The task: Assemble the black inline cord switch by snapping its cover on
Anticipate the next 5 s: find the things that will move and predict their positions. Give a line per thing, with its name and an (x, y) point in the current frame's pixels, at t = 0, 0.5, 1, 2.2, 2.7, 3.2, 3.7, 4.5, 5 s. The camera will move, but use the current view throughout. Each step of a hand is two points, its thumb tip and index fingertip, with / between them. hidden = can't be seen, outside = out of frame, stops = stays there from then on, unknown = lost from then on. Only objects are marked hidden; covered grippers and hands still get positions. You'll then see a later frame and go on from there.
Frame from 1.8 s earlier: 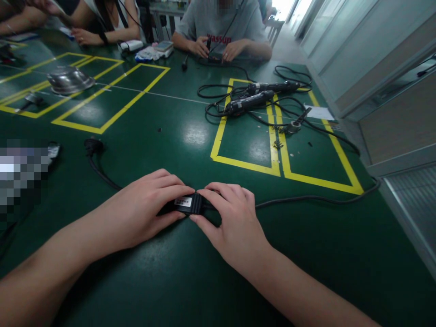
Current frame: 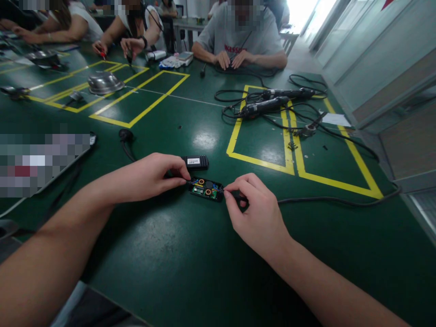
black switch cover with white label: (194, 163) (194, 163) (194, 163) (206, 186) (206, 186) (198, 163) (197, 161) (197, 161) (204, 170)
left hand: (186, 183)/(186, 185) (188, 183)/(187, 187) (188, 183)/(187, 187) (201, 194)/(211, 183) (201, 194)/(212, 182) (196, 168)/(194, 162) (193, 187)/(189, 187) (192, 182)/(190, 185) (198, 180)/(208, 163)
right hand: (229, 192)/(224, 197) (231, 192)/(226, 200) (228, 193)/(222, 199) (216, 197)/(216, 183) (217, 197)/(218, 184) (224, 195)/(223, 188) (223, 194)/(220, 193) (227, 190)/(224, 198) (227, 197)/(224, 177)

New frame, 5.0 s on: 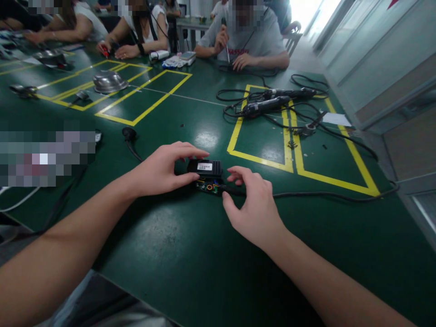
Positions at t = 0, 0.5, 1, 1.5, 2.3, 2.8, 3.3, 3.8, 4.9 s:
black switch cover with white label: (205, 167) (208, 183) (209, 170) (199, 157) (199, 157) (198, 158) (208, 182) (209, 183) (201, 159)
left hand: (199, 176)/(209, 161) (201, 189)/(211, 181) (203, 176)/(206, 166) (195, 176)/(194, 172) (191, 181)/(189, 182) (196, 167)/(199, 159) (202, 190)/(214, 178) (202, 190)/(214, 180) (195, 183)/(191, 182)
right hand: (227, 193)/(225, 174) (221, 192)/(219, 181) (219, 192)/(221, 176) (224, 190)/(219, 191) (228, 187)/(225, 194) (230, 189)/(224, 187) (216, 196)/(221, 174) (217, 192)/(218, 182) (223, 189)/(220, 191)

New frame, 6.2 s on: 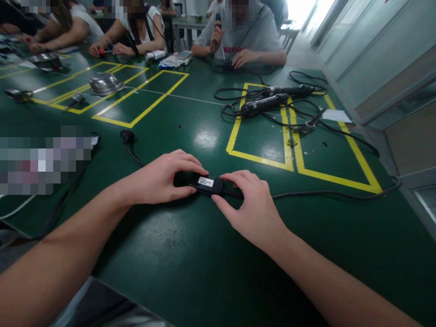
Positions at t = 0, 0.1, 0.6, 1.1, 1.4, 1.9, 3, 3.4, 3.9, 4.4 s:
black switch cover with white label: (206, 183) (207, 184) (207, 186) (201, 163) (203, 162) (203, 162) (203, 162) (203, 162) (208, 185) (206, 185)
left hand: (196, 190)/(208, 178) (197, 190)/(209, 178) (198, 193)/(208, 182) (197, 171)/(196, 159) (197, 178)/(195, 176) (195, 182)/(190, 184) (193, 181)/(189, 184) (196, 168)/(202, 153) (200, 191)/(211, 180) (199, 192)/(210, 181)
right hand: (217, 194)/(219, 181) (217, 194)/(218, 182) (216, 195)/(217, 184) (221, 193)/(222, 179) (223, 191)/(223, 194) (224, 189)/(220, 191) (228, 189)/(224, 195) (227, 192)/(224, 180) (218, 193)/(217, 181) (216, 196)/(216, 182)

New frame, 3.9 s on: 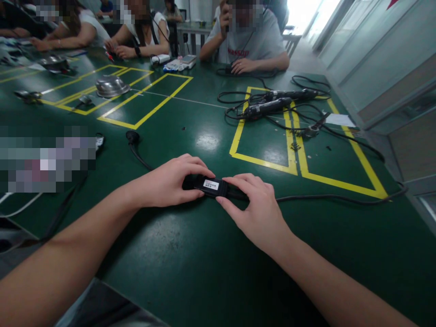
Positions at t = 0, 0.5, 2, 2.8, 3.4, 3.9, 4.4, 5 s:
black switch cover with white label: (211, 186) (209, 187) (205, 160) (205, 160) (210, 185) (210, 186) (211, 181) (208, 166)
left hand: (203, 193)/(214, 181) (202, 194)/(212, 183) (199, 185)/(195, 185) (198, 176)/(196, 179) (199, 192)/(213, 179) (201, 193)/(213, 182) (205, 185)/(210, 173) (200, 177)/(197, 175)
right hand: (221, 195)/(220, 183) (218, 198)/(218, 183) (225, 193)/(221, 193) (231, 191)/(226, 195) (226, 197)/(226, 175) (224, 196)/(221, 185) (224, 193)/(224, 177) (226, 193)/(223, 194)

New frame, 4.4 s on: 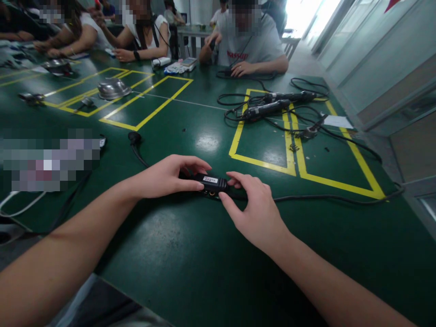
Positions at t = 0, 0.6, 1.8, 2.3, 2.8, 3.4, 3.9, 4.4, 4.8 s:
black switch cover with white label: (211, 182) (208, 167) (208, 167) (208, 167) (207, 166) (210, 187) (211, 187) (206, 164) (206, 167)
left hand: (205, 186)/(210, 174) (200, 178)/(197, 176) (195, 185)/(191, 184) (193, 184)/(190, 187) (200, 171)/(204, 157) (202, 192)/(212, 182) (202, 193)/(212, 183) (202, 171)/(198, 164) (199, 182)/(194, 184)
right hand: (223, 194)/(223, 178) (226, 194)/(223, 195) (231, 191)/(226, 196) (231, 190)/(227, 198) (231, 194)/(226, 185) (220, 196)/(220, 185) (219, 195)/(220, 186) (221, 195)/(223, 181) (226, 193)/(224, 196)

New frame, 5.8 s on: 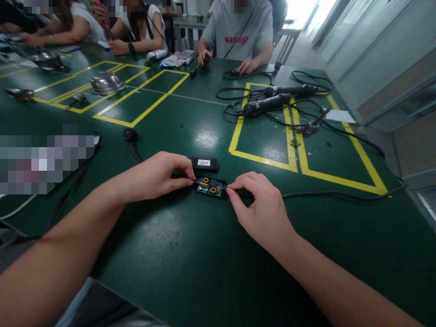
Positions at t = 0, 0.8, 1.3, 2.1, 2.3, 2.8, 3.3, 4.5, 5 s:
black switch cover with white label: (204, 164) (204, 164) (204, 164) (210, 186) stops
left hand: (193, 183)/(191, 184) (194, 183)/(191, 185) (193, 183)/(192, 186) (205, 190)/(213, 178) (206, 190)/(213, 181) (208, 193)/(214, 180) stops
right hand: (231, 188)/(228, 196) (233, 189)/(229, 196) (232, 190)/(229, 197) (221, 198)/(224, 172) (220, 195)/(219, 182) stops

